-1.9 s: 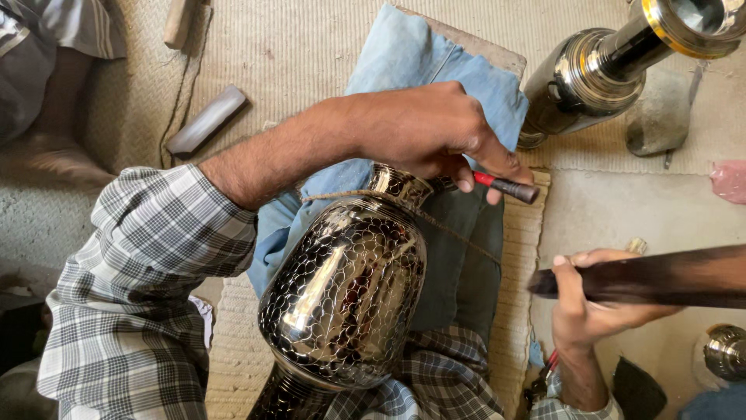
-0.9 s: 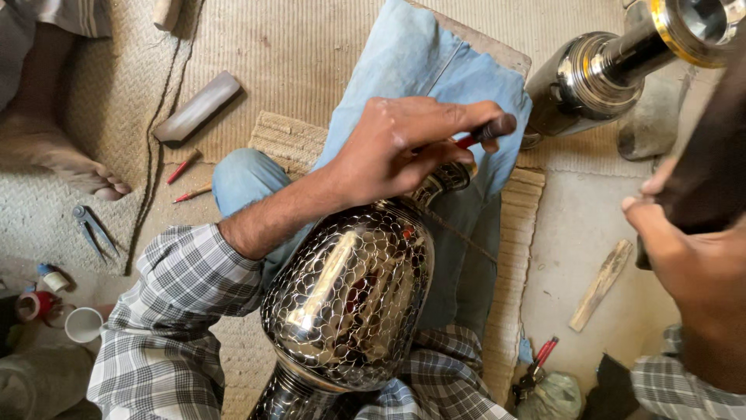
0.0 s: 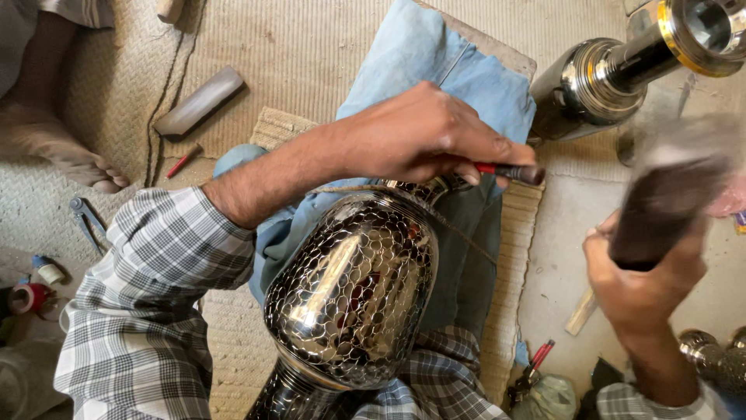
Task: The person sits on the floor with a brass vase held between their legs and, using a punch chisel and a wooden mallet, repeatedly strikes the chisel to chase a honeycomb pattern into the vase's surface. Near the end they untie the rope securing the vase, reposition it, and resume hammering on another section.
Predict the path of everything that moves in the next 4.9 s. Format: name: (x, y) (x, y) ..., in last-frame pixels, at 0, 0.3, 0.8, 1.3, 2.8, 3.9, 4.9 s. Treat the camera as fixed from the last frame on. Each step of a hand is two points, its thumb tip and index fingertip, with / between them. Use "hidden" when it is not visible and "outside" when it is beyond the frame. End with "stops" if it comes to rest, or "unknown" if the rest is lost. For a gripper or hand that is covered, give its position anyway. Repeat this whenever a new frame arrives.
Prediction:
red-banded punch chisel: (504, 171) (497, 183) (508, 171) (498, 197) (484, 97) (509, 130) (483, 128)
dark wooden mallet bar: (667, 192) (583, 217) (673, 244) (646, 272) (619, 94) (633, 181) (618, 149)
left hand: (480, 180)/(534, 155) (481, 190)/(531, 174) (487, 191)/(545, 163) (475, 198)/(529, 191) (482, 128)/(506, 60) (490, 158)/(545, 117) (467, 151)/(507, 108)
right hand: (602, 232)/(666, 205) (588, 250)/(599, 246) (598, 248)/(689, 229) (598, 255)/(641, 253) (699, 168)/(710, 73) (632, 231)/(698, 178) (648, 202)/(725, 137)

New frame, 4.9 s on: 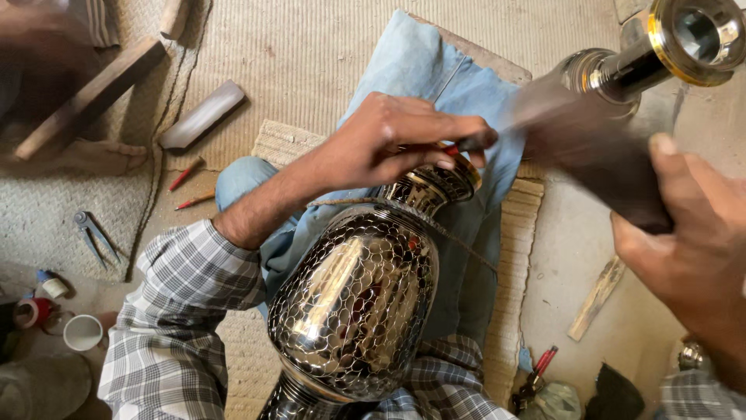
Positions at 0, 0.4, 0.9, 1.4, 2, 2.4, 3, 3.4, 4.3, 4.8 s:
red-banded punch chisel: (464, 145) (446, 128) (419, 108) (407, 117) (420, 123) (429, 127) (436, 166) (354, 81) (305, 146) (283, 175)
dark wooden mallet bar: (592, 157) (609, 106) (611, 34) (517, 81) (510, 106) (700, 75) (553, 164) (538, 207) (355, 365) (387, 383)
honeycomb-patterned brass vase: (353, 300) (353, 300) (353, 300) (353, 300) (353, 300) (353, 300) (353, 300) (353, 300) (325, 304) (326, 300)
left hand: (452, 165)/(484, 127) (445, 154)/(469, 100) (426, 134)/(435, 82) (416, 138)/(409, 94) (414, 146)/(409, 107) (432, 154)/(451, 123) (423, 173)/(458, 150) (369, 121)/(381, 88) (278, 218)/(290, 190) (293, 197)/(297, 164)
right hand: (624, 206)/(683, 147) (624, 185)/(659, 77) (648, 123)/outside (664, 136)/(571, 32) (663, 149)/(571, 57) (645, 177)/(624, 96) (623, 206)/(645, 137) (560, 249)/(590, 184) outside/(371, 368) outside/(399, 374)

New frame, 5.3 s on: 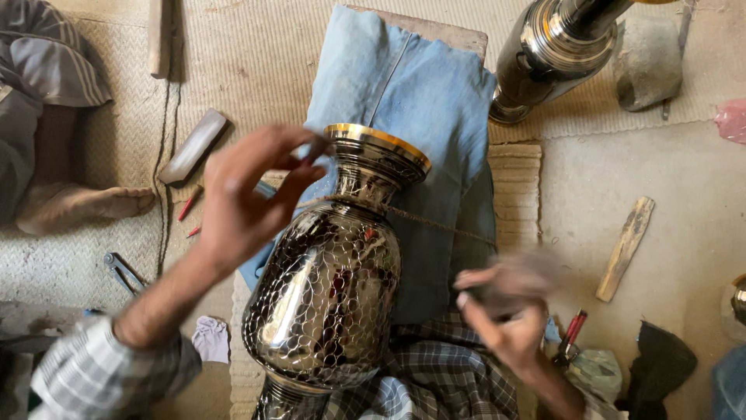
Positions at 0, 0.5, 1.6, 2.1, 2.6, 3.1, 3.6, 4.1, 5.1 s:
red-banded punch chisel: (310, 155) (482, 157) (479, 187) (477, 177) (468, 155) (471, 162) (465, 157) (470, 162) (479, 191)
dark wooden mallet bar: (513, 288) (555, 249) (572, 255) (536, 215) (661, 216) (636, 211) (678, 170) (585, 185) (540, 224)
left hand: (322, 167)/(326, 140) (456, 169)/(513, 138) (453, 193)/(518, 192) (452, 183)/(511, 169) (445, 171)/(497, 131) (446, 174)/(500, 138) (439, 169)/(478, 136) (444, 157)/(490, 135) (455, 191)/(519, 185)
right hand: (461, 304)/(470, 291) (486, 284)/(512, 276) (508, 259)/(559, 256) (517, 250)/(579, 229) (583, 239)/(705, 222) (575, 242)/(642, 217) (592, 226)/(684, 179) (593, 231)/(649, 199) (520, 250)/(577, 238)

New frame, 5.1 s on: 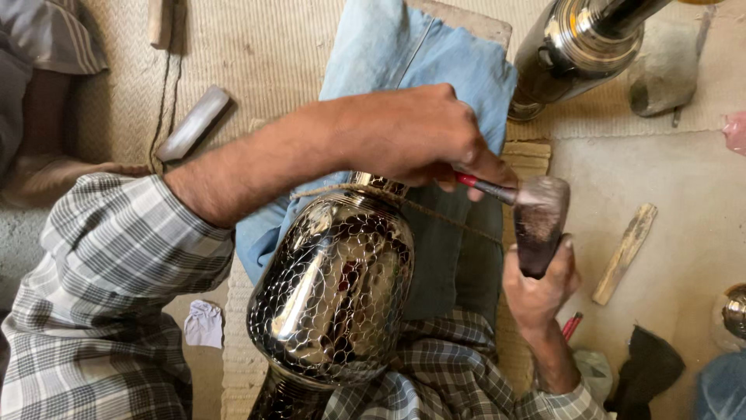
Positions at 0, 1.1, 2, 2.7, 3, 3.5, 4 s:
red-banded punch chisel: (483, 186) (500, 156) (448, 128) (474, 139) (486, 168) (497, 169) (498, 161)
dark wooden mallet bar: (540, 225) (597, 206) (634, 115) (716, 189) (669, 208) (591, 214) (664, 217)
left hand: (457, 184)/(525, 182) (474, 163)/(537, 140) (442, 147)/(457, 113) (449, 148)/(489, 123) (463, 165)/(516, 148) (462, 176)/(539, 165) (463, 167)/(534, 158)
right hand: (517, 250)/(578, 241) (563, 234)/(635, 207) (640, 194)/(663, 134) (629, 215)/(680, 168) (596, 224)/(622, 213) (567, 241)/(628, 218) (576, 226)/(648, 211)

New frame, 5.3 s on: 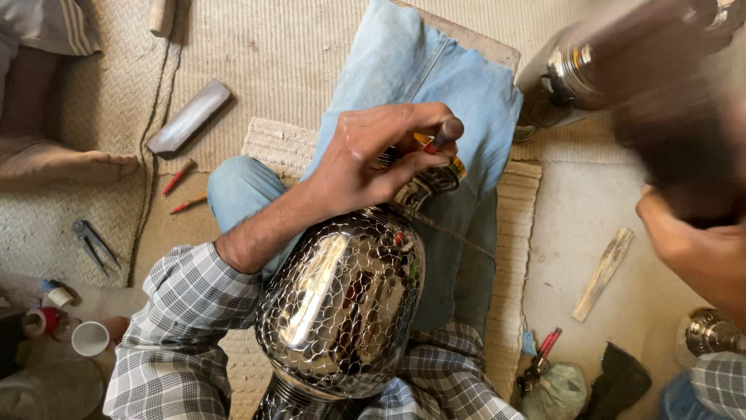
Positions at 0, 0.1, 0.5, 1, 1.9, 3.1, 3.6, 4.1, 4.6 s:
red-banded punch chisel: (441, 138) (434, 146) (465, 170) (483, 188) (487, 181) (429, 125) (447, 143) (470, 165) (478, 161)
dark wooden mallet bar: (670, 117) (557, 151) (566, 183) (686, 266) (634, 230) (565, 107) (568, 149) (569, 196) (664, 181)
left hand: (437, 158)/(450, 117) (437, 159)/(451, 116) (454, 170)/(505, 151) (459, 191)/(510, 175) (457, 176)/(517, 172) (434, 139)/(445, 94) (445, 152)/(478, 115) (448, 176)/(491, 151) (455, 168)/(498, 145)
right hand: (630, 186)/(637, 154) (639, 205)/(629, 147) (616, 228)/(659, 182) (603, 246)/(636, 236) (597, 238)/(625, 230) (651, 170)/(638, 79) (659, 192)/(677, 132) (597, 224)/(646, 197) (625, 224)/(674, 196)

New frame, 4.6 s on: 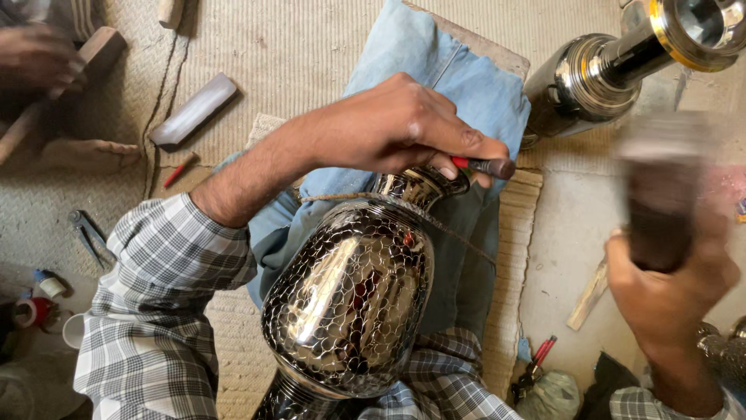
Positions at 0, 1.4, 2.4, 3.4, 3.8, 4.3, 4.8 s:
red-banded punch chisel: (480, 166) (432, 104) (438, 104) (327, 170) (318, 162) (403, 107) (553, 169)
dark wooden mallet bar: (662, 196) (578, 80) (587, 166) (439, 300) (453, 311) (563, 311) (562, 268)
honeycomb-patterned brass vase: (349, 297) (349, 297) (349, 297) (378, 292) (368, 286) stops
left hand: (457, 172)/(501, 151) (439, 129)/(449, 68) (436, 119)/(465, 92) (328, 192)/(340, 158) (330, 185)/(330, 155) (403, 127)/(425, 90) (520, 183)/(599, 158)
right hand: (621, 237)/(672, 211) (662, 136)/(651, 17) (608, 229)/(656, 171) (448, 390)/(432, 304) (464, 394)/(438, 320) (493, 305)/(502, 299) (493, 296)/(512, 295)

